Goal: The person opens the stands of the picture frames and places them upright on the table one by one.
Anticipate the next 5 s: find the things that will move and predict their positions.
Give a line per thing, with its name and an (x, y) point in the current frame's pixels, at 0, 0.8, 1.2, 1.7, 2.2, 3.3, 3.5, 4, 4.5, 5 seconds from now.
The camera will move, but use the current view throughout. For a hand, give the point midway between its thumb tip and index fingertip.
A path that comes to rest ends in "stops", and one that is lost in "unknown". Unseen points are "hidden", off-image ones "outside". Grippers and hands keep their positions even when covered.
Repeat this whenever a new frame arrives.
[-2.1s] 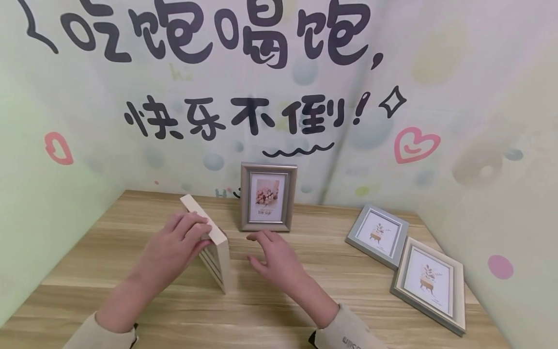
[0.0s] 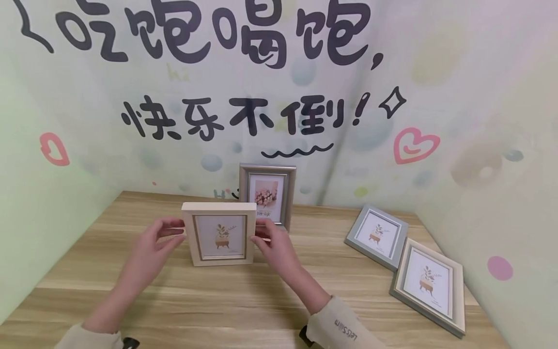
cream picture frame: (220, 235) (218, 232) (215, 227) (199, 201) stops
left hand: (184, 229) (192, 235) (180, 223) (165, 197) (173, 191) (169, 187) (175, 188) (193, 200) (218, 216) (248, 226)
right hand: (250, 230) (248, 239) (241, 235) (224, 213) (215, 207) (255, 220) (266, 222) (304, 224) (335, 233) (365, 240)

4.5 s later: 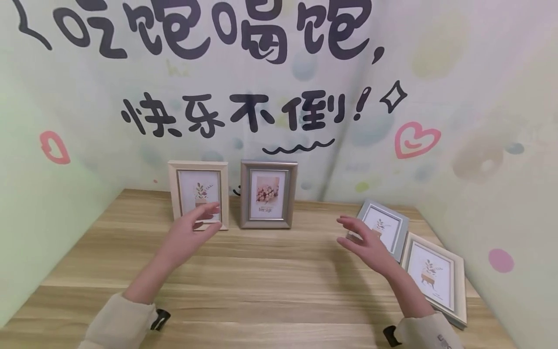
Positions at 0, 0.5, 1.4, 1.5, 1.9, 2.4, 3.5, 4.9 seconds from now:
gold picture frame with blue-gray sides: (432, 275) (432, 275) (432, 275) (432, 275) (432, 275) (432, 275) (430, 278) (431, 291)
left hand: (221, 213) (250, 223) (310, 242) (319, 246) (351, 260) (379, 280) (401, 293) (396, 292)
right hand: (337, 228) (367, 235) (429, 263) (433, 267) (447, 279) (452, 283) (454, 304) unknown

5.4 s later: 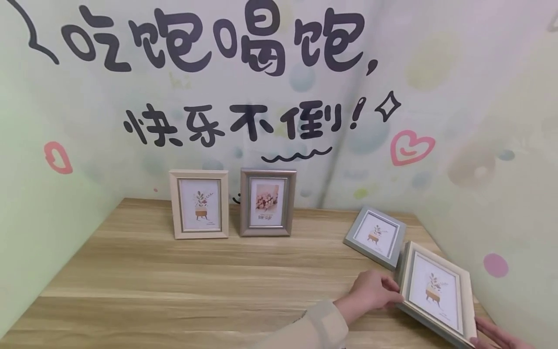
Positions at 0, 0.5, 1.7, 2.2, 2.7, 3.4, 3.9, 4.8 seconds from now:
gold picture frame with blue-gray sides: (435, 292) (433, 257) (339, 219) (328, 232) (323, 236) stops
left hand: (401, 296) (393, 270) (307, 251) (299, 263) (295, 269) (294, 270) (298, 247) (314, 233)

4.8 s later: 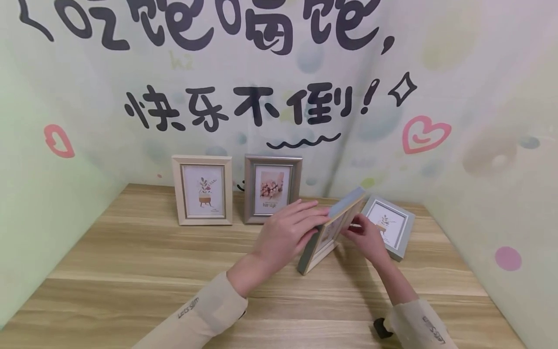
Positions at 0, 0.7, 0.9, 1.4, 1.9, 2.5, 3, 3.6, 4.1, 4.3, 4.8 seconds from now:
left hand: (321, 224) (320, 220) (319, 219) (323, 222) (328, 223) (328, 223) (310, 228) (312, 249) (316, 246) stops
right hand: (343, 223) (355, 224) (336, 242) (312, 267) (310, 263) (312, 264) (314, 265) (317, 272) stops

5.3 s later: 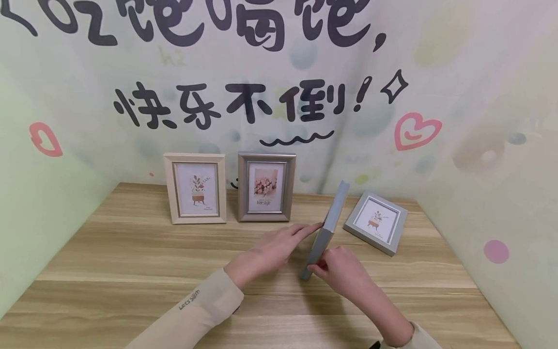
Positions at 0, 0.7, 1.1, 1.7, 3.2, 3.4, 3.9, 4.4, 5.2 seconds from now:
gold picture frame with blue-gray sides: (327, 229) (327, 229) (326, 230) (325, 229) (321, 228) (321, 228) (324, 231) (336, 221) (333, 190)
left hand: (302, 236) (301, 242) (303, 250) (314, 244) (310, 240) (310, 240) (310, 240) (304, 238) (292, 242)
right hand: (312, 269) (312, 269) (312, 269) (311, 270) (339, 221) (335, 214) (340, 215) (353, 204) (358, 184)

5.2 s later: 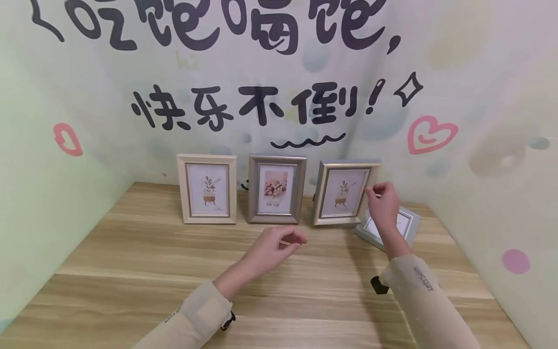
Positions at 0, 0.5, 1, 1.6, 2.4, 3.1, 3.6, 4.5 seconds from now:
left hand: (302, 244) (296, 242) (295, 244) (300, 246) (341, 233) (355, 232) (359, 236) (362, 241)
right hand: (370, 188) (362, 189) (361, 191) (380, 197) (411, 227) (412, 246) (407, 254) (414, 259)

